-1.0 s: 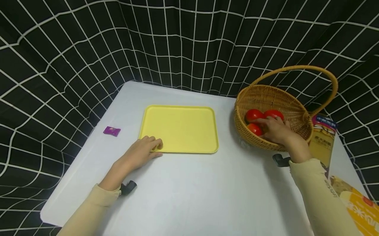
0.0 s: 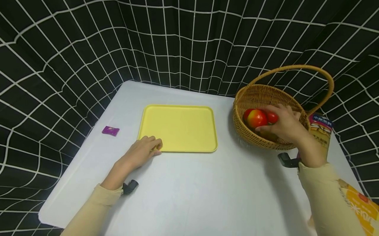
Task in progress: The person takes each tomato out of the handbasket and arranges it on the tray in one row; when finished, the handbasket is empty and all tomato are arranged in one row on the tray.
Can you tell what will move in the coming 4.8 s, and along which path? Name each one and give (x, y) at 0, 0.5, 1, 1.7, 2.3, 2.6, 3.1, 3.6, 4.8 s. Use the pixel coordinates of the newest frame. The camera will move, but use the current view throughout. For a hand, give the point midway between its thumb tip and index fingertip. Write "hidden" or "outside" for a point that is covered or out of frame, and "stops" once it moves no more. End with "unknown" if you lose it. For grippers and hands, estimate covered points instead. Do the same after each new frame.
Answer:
red tomato with yellow patch: (257, 119) (240, 107) (195, 108) (165, 118) (152, 122) (149, 121) stops
right hand: (261, 119) (242, 107) (199, 107) (167, 117) (153, 122) (152, 122) (152, 122) (170, 116) (254, 113)

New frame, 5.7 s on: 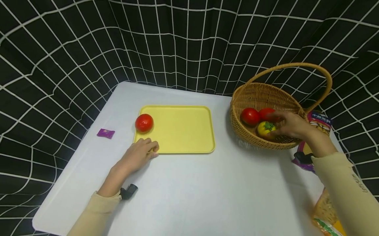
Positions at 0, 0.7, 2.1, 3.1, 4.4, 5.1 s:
yellow tomato with green stem: (266, 130) (266, 130) (254, 107) (184, 124) (163, 121) (164, 120)
right hand: (273, 125) (271, 129) (258, 106) (186, 124) (164, 120) (165, 120)

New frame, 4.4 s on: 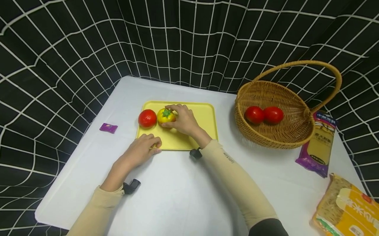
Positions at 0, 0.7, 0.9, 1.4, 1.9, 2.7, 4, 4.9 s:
right hand: (167, 116) (168, 116) (171, 114) (193, 106) (229, 103) (269, 107) (278, 113) (277, 106)

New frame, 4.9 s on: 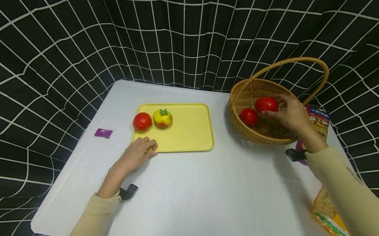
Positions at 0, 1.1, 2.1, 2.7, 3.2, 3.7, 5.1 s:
red tomato: (266, 106) (246, 108) (193, 116) (186, 118) (183, 120) stops
right hand: (271, 104) (250, 107) (198, 114) (190, 117) (186, 119) (185, 119) (191, 114)

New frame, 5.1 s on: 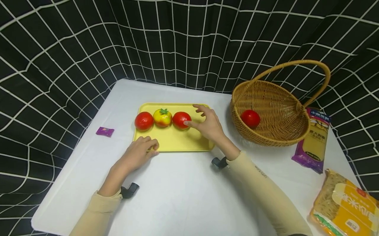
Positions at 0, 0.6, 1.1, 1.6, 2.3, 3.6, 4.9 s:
red tomato: (250, 119) (250, 119) (250, 119) (250, 118) (251, 120) (258, 110) (222, 116)
right hand: (193, 114) (221, 108) (258, 107) (256, 112) (254, 119) (259, 108) (223, 112)

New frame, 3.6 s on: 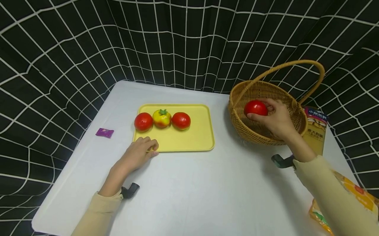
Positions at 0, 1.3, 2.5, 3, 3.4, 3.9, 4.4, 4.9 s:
red tomato: (256, 109) (220, 116) (201, 120) stops
right hand: (257, 107) (222, 112) (204, 116) stops

